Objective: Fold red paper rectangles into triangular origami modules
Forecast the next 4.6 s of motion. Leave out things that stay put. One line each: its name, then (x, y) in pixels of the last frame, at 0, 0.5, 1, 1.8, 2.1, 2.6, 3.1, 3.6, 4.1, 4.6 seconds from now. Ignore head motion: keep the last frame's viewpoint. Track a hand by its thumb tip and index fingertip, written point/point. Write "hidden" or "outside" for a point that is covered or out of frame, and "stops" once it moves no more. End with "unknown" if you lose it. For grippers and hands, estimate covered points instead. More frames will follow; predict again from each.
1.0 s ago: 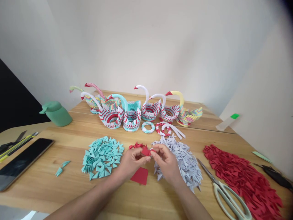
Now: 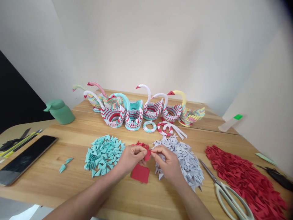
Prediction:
small folded red paper piece: (148, 155) (148, 156) (148, 155) (153, 159) (151, 150) (150, 150) (150, 150) (151, 151) (150, 150) (152, 155)
left hand: (150, 152)/(147, 158) (149, 150)/(148, 156) (150, 149)/(146, 155) (153, 161)/(150, 164) (151, 151)/(148, 157) (150, 151)/(147, 157) (149, 154)/(148, 159) (149, 155)/(148, 160) (153, 153)/(147, 158) (153, 159)/(149, 163)
right hand: (154, 153)/(151, 153) (155, 156)/(147, 157) (155, 151)/(150, 149) (154, 154)/(155, 159) (158, 150)/(155, 150) (156, 153)/(153, 155) (154, 151)/(154, 155) (154, 151)/(156, 156) (155, 151)/(154, 147) (154, 151)/(154, 158)

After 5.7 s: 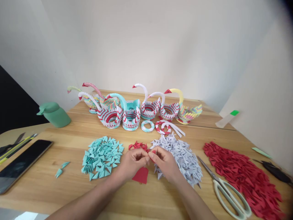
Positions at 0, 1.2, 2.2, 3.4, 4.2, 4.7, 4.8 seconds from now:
small folded red paper piece: (150, 153) (148, 150) (147, 156) (147, 155) (145, 155) (146, 157) (145, 158)
left hand: (151, 158)/(148, 163) (147, 150)/(146, 152) (150, 153)/(146, 157) (150, 152)/(145, 156) (146, 149)/(145, 156) (147, 152)/(144, 159) (148, 153)/(144, 159)
right hand: (150, 151)/(152, 158) (151, 151)/(149, 152) (151, 150)/(152, 159) (149, 153)/(149, 157) (152, 154)/(149, 154) (152, 156)/(147, 158) (153, 157)/(147, 158)

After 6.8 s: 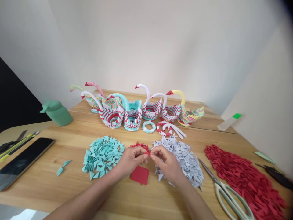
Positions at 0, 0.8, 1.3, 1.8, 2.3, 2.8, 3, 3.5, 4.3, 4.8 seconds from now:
small folded red paper piece: (149, 153) (150, 157) (151, 157) (150, 156) (154, 156) (153, 158) (153, 158) (152, 154) stops
left hand: (150, 155)/(147, 159) (151, 162)/(149, 164) (152, 161)/(150, 166) (151, 160)/(148, 165) (151, 159)/(148, 162) (150, 161)/(153, 164) (151, 161)/(152, 164) (151, 158)/(148, 159) (152, 157)/(147, 161) (153, 156)/(147, 159)
right hand: (152, 155)/(151, 156) (152, 153)/(152, 159) (153, 153)/(154, 160) (153, 155)/(154, 161) (155, 151)/(158, 161) (153, 152)/(158, 166) (153, 152)/(157, 166) (154, 153)/(156, 165) (152, 154)/(155, 162) (154, 151)/(156, 160)

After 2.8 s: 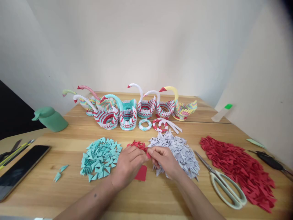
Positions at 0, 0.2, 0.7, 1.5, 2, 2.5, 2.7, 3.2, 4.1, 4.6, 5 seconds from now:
left hand: (145, 157)/(148, 160) (146, 157)/(148, 160) (146, 154)/(144, 156) (147, 153)/(143, 157) (148, 152)/(143, 156) (148, 153)/(144, 158) (149, 153)/(143, 159) (147, 153)/(144, 158) (147, 158)/(144, 162) stops
right hand: (148, 149)/(154, 161) (148, 149)/(153, 161) (149, 150)/(151, 161) (147, 151)/(151, 157) (149, 147)/(151, 156) (147, 150)/(150, 157) (149, 148)/(153, 158) (146, 150)/(148, 156) (146, 151)/(148, 157) (146, 151)/(149, 159) (156, 134)/(153, 132)

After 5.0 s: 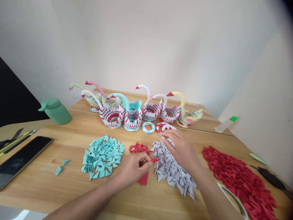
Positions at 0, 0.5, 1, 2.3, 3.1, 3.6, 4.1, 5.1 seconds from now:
right hand: (162, 139)/(159, 136) (148, 133)/(148, 131) (147, 133)/(149, 133) (175, 130)/(174, 127) (173, 126)/(175, 130) (173, 126)/(175, 131) (172, 129)/(174, 131) unknown

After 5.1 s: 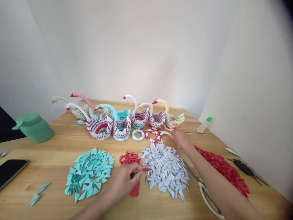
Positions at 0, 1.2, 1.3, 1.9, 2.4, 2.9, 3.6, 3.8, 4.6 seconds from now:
teal and white origami ring: (138, 135) (136, 135) (136, 135) (153, 129) (150, 134) (149, 134) (138, 134) (136, 134) (134, 134)

